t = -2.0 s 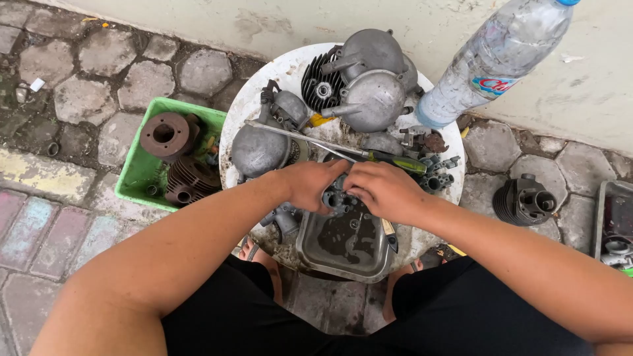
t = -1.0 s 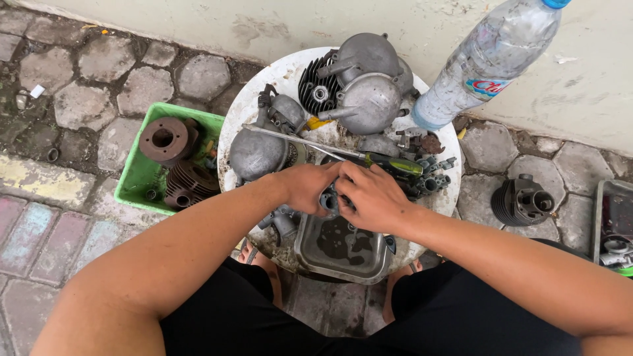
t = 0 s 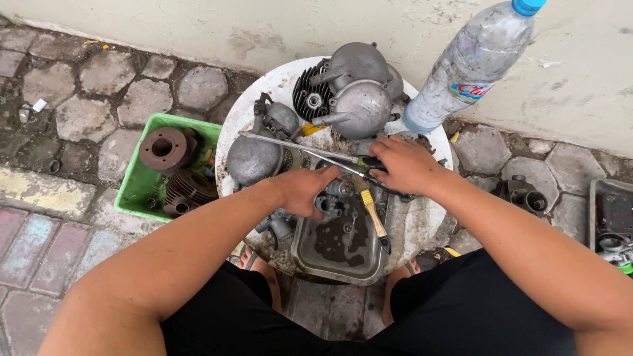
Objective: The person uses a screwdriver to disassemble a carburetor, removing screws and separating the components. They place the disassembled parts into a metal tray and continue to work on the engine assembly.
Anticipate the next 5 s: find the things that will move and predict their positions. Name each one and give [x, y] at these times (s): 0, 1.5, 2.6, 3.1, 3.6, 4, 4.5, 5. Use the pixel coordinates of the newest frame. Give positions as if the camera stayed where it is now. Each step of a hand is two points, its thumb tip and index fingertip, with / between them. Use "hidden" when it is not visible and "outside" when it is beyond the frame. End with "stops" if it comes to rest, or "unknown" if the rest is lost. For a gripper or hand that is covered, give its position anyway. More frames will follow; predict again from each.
long screwdriver with green and black handle: [344, 157] [383, 85] [449, 119] [430, 113] [396, 79] [368, 95] [383, 92] [378, 93]
left hand: [325, 218]/[335, 177] [341, 200]/[341, 180] [326, 206]/[339, 180] [330, 202]/[332, 193] [345, 185]/[335, 192] [335, 201]/[341, 198] [343, 200]/[327, 202] [342, 197]/[326, 198]
right hand: [373, 173]/[374, 155] [439, 126]/[445, 104] [498, 57]/[512, 61] [467, 43]/[492, 41] [386, 62]/[405, 19] [372, 80]/[382, 38] [395, 64]/[411, 36] [395, 68]/[405, 37]

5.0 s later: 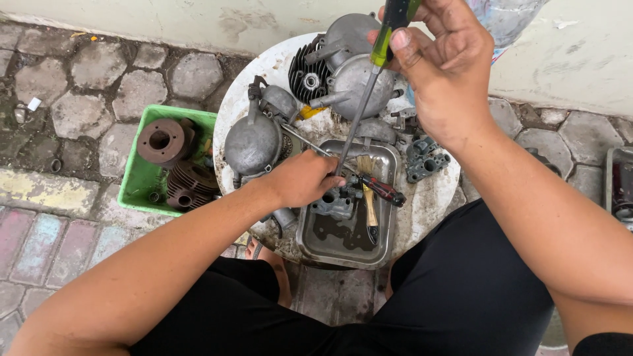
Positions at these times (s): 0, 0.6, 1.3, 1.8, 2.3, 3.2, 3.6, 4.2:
long screwdriver with green and black handle: [377, 67] [373, 69] [372, 76] [378, 79] [373, 82] [378, 82] [366, 81] [381, 84]
right hand: [394, 36]/outside [390, 35]/outside [373, 45]/outside [373, 47]/[388, 5] [376, 56]/[388, 10] [368, 54]/[398, 3] [363, 57]/[375, 3] [372, 51]/[378, 9]

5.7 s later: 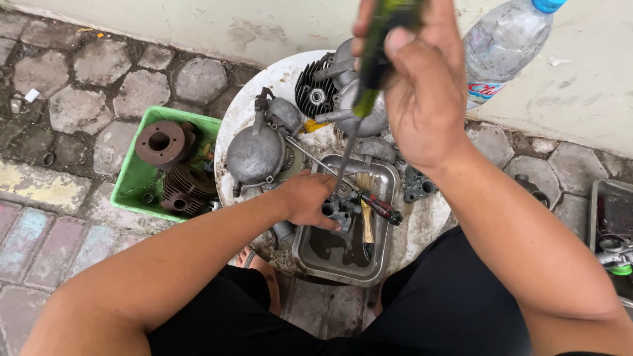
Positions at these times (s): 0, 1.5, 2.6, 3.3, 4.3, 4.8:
long screwdriver with green and black handle: [360, 114] [370, 120] [388, 121] [380, 114] [399, 95] [389, 105]
right hand: [391, 28]/outside [364, 87]/[409, 1] [407, 86]/[388, 19] [395, 82]/[387, 21] [402, 74]/[425, 22] [394, 83]/[405, 30]

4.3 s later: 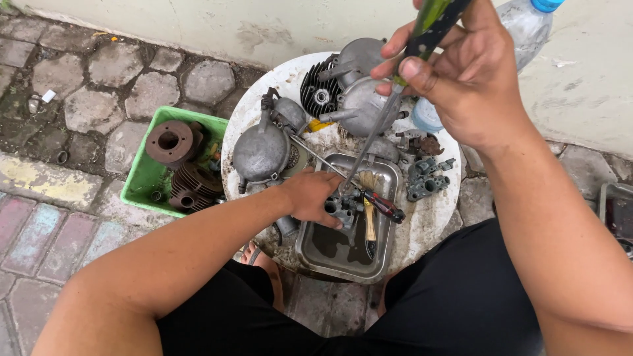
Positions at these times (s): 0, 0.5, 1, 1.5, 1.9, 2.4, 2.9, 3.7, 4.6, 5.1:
long screwdriver with green and black handle: [397, 89] [388, 99] [382, 105] [383, 107] [383, 107] [376, 113] [372, 115] [388, 100] [403, 91] [401, 92]
right hand: [400, 69]/[421, 19] [392, 78]/[402, 27] [387, 84]/[397, 30] [388, 83]/[395, 31] [389, 85]/[392, 33] [390, 90]/[393, 30] [377, 97]/[391, 36] [385, 1]/[405, 27] outside/[429, 17] outside/[425, 18]

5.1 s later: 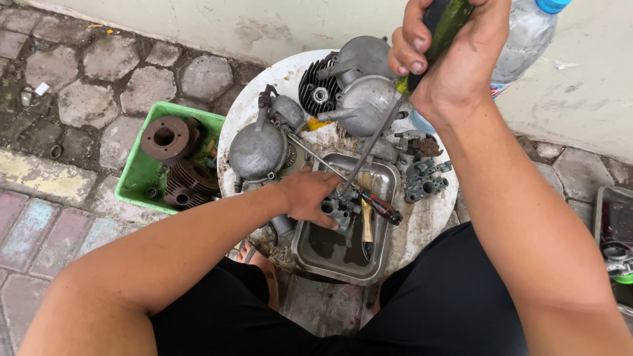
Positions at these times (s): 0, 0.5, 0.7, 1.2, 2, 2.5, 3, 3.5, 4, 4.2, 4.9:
long screwdriver with green and black handle: [402, 96] [400, 95] [400, 96] [390, 95] [389, 104] [387, 100] [389, 92] [383, 97] [390, 103] [382, 106] [396, 102]
right hand: outside/[428, 20] outside/[429, 18] outside/[425, 27] outside/[421, 23] [419, 3]/[402, 1] outside/[406, 19] outside/[410, 3] outside/[411, 4] [463, 1]/[408, 15] outside/[393, 24] [444, 2]/[416, 4]

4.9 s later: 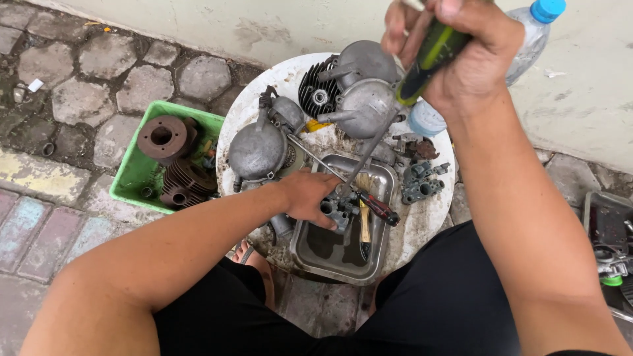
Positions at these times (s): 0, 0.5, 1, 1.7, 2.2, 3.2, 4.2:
long screwdriver with green and black handle: [401, 105] [397, 90] [407, 104] [403, 99] [472, 87] [408, 124] [382, 158]
left hand: [335, 230]/[339, 181] [333, 229]/[339, 180] [335, 230]/[341, 179] [334, 230]/[340, 181] [334, 232]/[341, 189] [338, 249]/[349, 250] [360, 192]/[356, 189]
right hand: [450, 11]/[422, 13] outside/[437, 12] [447, 0]/outside outside/[445, 22] outside/[569, 30] [444, 109]/[452, 98] [413, 175]/[410, 162]

